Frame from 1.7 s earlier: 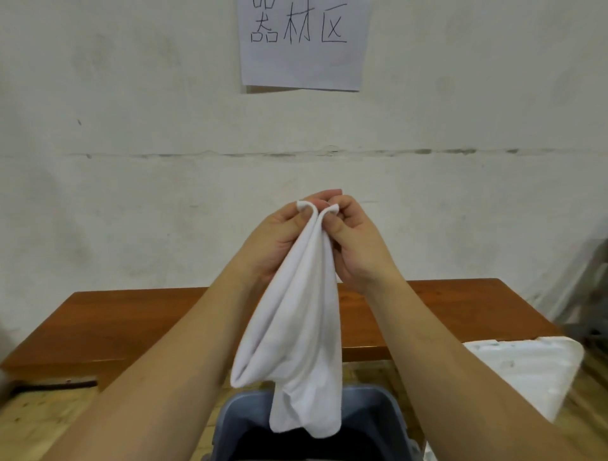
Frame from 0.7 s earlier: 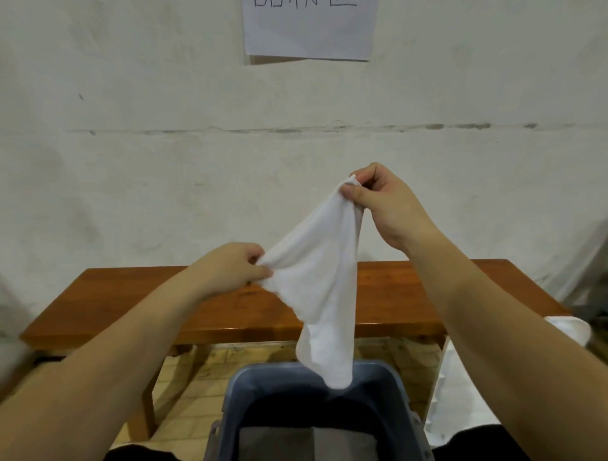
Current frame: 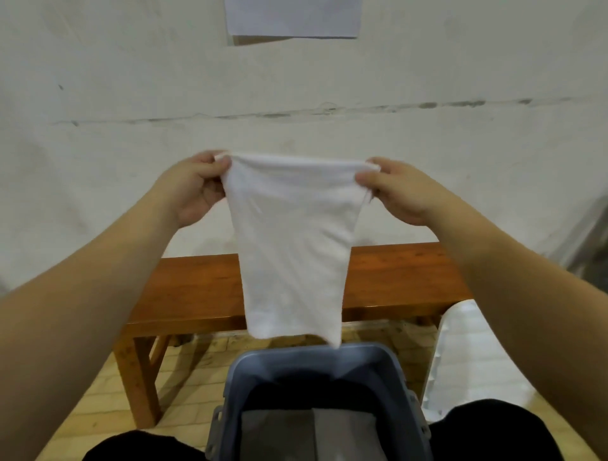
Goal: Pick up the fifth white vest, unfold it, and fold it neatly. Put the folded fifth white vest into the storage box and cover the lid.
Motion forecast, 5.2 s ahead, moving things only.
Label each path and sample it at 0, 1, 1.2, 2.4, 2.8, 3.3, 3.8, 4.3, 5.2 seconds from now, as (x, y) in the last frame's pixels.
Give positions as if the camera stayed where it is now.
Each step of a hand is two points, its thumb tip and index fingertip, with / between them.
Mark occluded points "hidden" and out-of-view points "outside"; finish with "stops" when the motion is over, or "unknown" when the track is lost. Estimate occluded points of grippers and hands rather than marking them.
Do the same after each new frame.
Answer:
white vest: (293, 242) (298, 264) (304, 277) (303, 291) (306, 291) (300, 295) (322, 344) (355, 431) (344, 460)
left hand: (232, 165)/(240, 162) (252, 195)/(257, 196) (259, 199)/(264, 200) (266, 297)/(270, 296) (279, 289)/(263, 288) (276, 304)/(270, 308) (293, 361)/(294, 362) (323, 410)/(321, 413) outside
right hand: (355, 179)/(352, 184) (354, 194)/(345, 196) (345, 196)/(336, 200) (337, 309)/(329, 305) (340, 286)/(345, 296) (327, 311)/(329, 314) (364, 360)/(358, 353) (388, 411)/(390, 410) (383, 460)/outside

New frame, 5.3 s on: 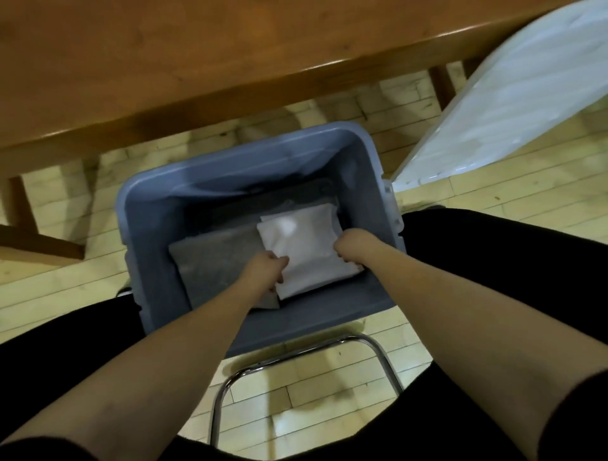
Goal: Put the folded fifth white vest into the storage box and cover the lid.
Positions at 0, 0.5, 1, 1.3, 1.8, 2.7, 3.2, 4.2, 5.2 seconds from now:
white plastic box lid: (513, 95) (513, 95) (502, 109) (491, 113) (562, 78) (260, 131) (265, 184) (281, 227) (284, 231)
left hand: (286, 257)/(282, 267) (417, 139)/(407, 140) (518, 72)/(518, 59) (478, 95)/(487, 81) outside (209, 336)/(231, 310) (173, 298)/(142, 254) (143, 289)/(140, 304) (161, 286)/(149, 286)
right hand: (339, 247)/(341, 259) (544, 80)/(527, 84) (556, 72)/outside (549, 68)/(588, 13) outside outside/(547, 159) (405, 236)/(402, 214) (384, 202)/(394, 204) (365, 204)/(389, 207)

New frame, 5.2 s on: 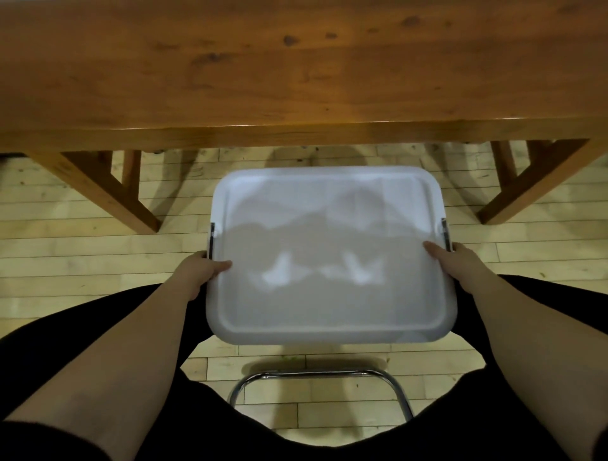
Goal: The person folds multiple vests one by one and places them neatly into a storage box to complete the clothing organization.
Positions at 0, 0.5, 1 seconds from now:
left hand: (235, 265)/(222, 263) (224, 250)/(213, 255) (242, 242)/(217, 239)
right hand: (423, 240)/(441, 250) (429, 237)/(445, 245) (427, 233)/(447, 240)

